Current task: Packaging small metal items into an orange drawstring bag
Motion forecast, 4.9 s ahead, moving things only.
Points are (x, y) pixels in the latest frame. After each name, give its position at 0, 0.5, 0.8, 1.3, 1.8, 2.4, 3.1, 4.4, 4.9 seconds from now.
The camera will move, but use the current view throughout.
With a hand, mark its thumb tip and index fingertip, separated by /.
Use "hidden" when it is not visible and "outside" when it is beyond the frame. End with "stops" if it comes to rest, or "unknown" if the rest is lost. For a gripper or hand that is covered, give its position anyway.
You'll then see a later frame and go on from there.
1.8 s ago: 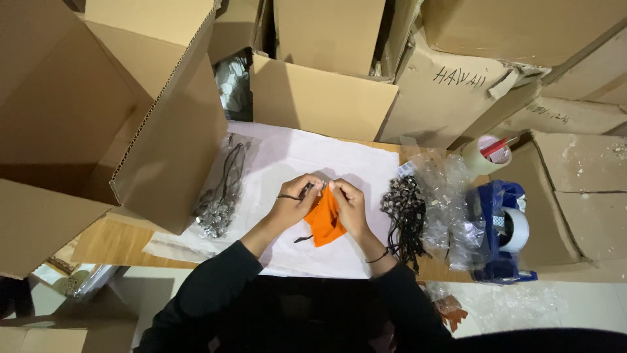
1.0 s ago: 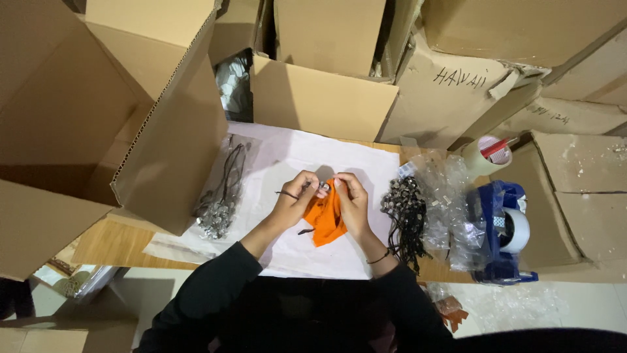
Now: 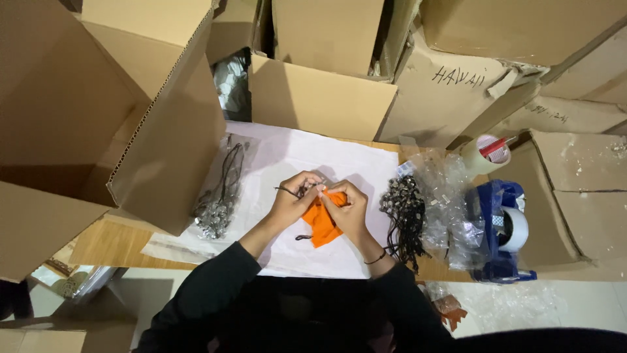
right hand: (320, 194)/(328, 192) (339, 182)/(335, 182) (330, 182)/(338, 187) (322, 188)/(322, 185) (336, 184)/(335, 203) (335, 186)/(323, 199) (332, 183)/(322, 177) (321, 195)/(328, 186) (326, 192)/(331, 184)

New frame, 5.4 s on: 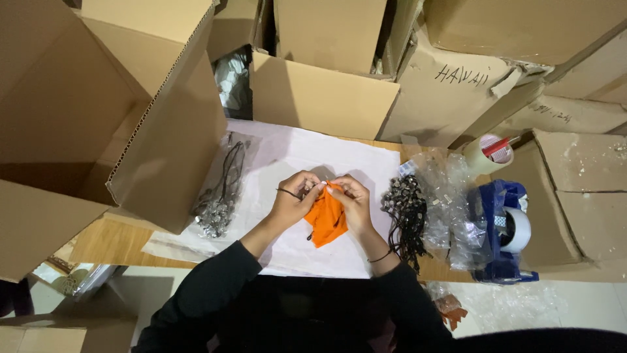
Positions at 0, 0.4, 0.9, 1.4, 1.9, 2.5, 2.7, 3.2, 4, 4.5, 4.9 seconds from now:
right hand: (326, 190)/(330, 183) (325, 190)/(327, 182) (329, 186)/(327, 175) (329, 185)/(327, 175) (328, 188)/(331, 188) (335, 180)/(333, 184) (346, 177)/(342, 182) (327, 189)/(329, 184) (345, 177)/(339, 178) (328, 187)/(327, 180) (348, 179)/(343, 172)

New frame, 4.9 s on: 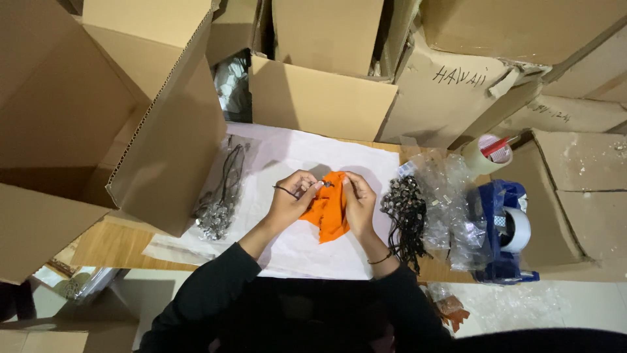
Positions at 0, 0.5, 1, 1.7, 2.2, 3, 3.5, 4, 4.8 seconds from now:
right hand: (347, 180)/(342, 173) (324, 191)/(330, 185) (336, 182)/(337, 184) (327, 188)/(328, 183) (333, 185)/(332, 183) (328, 187)/(326, 180) (328, 188)/(328, 183) (331, 186)/(335, 183) (327, 189)/(327, 185)

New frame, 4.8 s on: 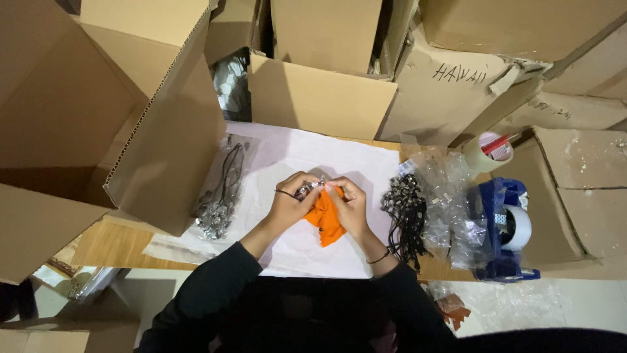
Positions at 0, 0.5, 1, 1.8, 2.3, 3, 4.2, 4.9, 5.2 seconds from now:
black cord with metal beads: (308, 189) (309, 191) (309, 189) (307, 187) (306, 186) (300, 183) (296, 181) (289, 177) (277, 171)
left hand: (322, 188)/(320, 182) (324, 190)/(323, 187) (324, 187)/(322, 185) (322, 184)/(320, 183) (322, 184)/(319, 182) (317, 180)/(313, 178) (312, 175)/(308, 174) (303, 168)/(301, 169) (287, 162)/(283, 164)
right hand: (327, 187)/(327, 184) (331, 184)/(328, 192) (331, 182)/(327, 195) (333, 181)/(333, 198) (338, 181)/(338, 203) (339, 180)/(340, 203) (340, 178)/(330, 197) (326, 183)/(319, 195) (325, 185)/(320, 197)

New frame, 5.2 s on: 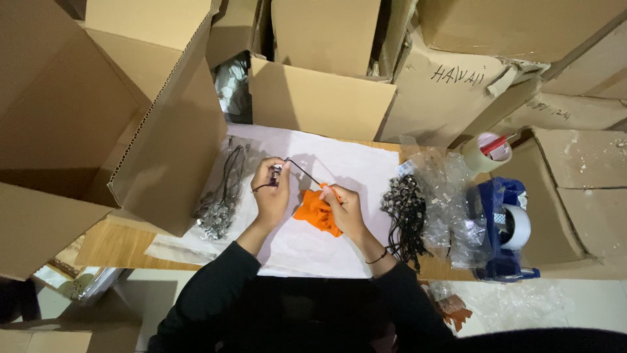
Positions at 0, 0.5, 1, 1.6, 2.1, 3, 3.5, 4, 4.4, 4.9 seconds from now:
orange cloth pouch: (317, 210) (317, 210) (322, 208) (333, 203) (327, 205) (321, 210) (322, 211) (320, 208) (321, 209) (334, 199)
black cord with metal beads: (277, 173) (266, 172) (267, 171) (266, 172) (281, 173) (294, 182) (270, 173) (258, 168) (262, 170) (277, 173)
left hand: (286, 164)/(283, 166) (275, 159)/(269, 163) (278, 160)/(271, 163) (274, 160)/(269, 163) (293, 167)/(289, 160) (306, 174)/(305, 176) (278, 164)/(275, 167) (263, 157)/(259, 163) (271, 158)/(266, 163) (289, 164)/(287, 155)
right hand: (325, 187)/(319, 198) (326, 184)/(319, 196) (341, 185)/(332, 175) (350, 191)/(359, 174) (339, 181)/(336, 177) (332, 193)/(330, 182) (335, 192)/(333, 187) (330, 192)/(332, 183) (330, 191)/(332, 189) (365, 176)/(359, 170)

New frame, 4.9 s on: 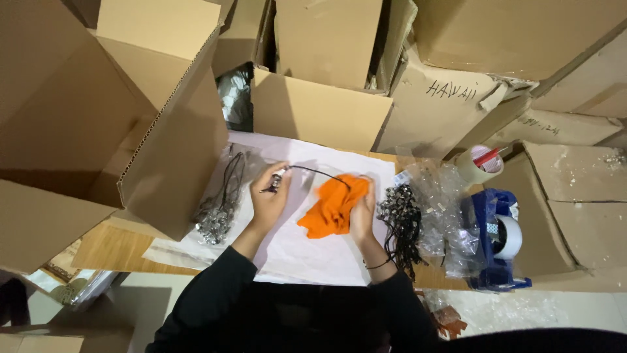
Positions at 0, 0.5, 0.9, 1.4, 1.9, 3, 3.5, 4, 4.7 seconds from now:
orange cloth pouch: (332, 206) (340, 190) (338, 199) (340, 199) (335, 199) (327, 202) (327, 201) (323, 208) (334, 211)
black cord with metal beads: (277, 179) (302, 196) (309, 205) (308, 204) (282, 183) (259, 178) (256, 178) (266, 182) (325, 198)
left hand: (290, 170)/(288, 162) (319, 193)/(323, 187) (319, 197)/(324, 195) (319, 195)/(324, 190) (291, 174)/(294, 166) (263, 166)/(260, 158) (260, 166)/(256, 158) (270, 168)/(272, 158) (323, 220)/(326, 191)
right hand: (363, 184)/(357, 178) (331, 193)/(328, 189) (329, 201)/(330, 192) (329, 197)/(328, 192) (334, 196)/(333, 193) (321, 204)/(330, 203) (317, 205)/(324, 199) (329, 196)/(334, 182) (321, 201)/(327, 185)

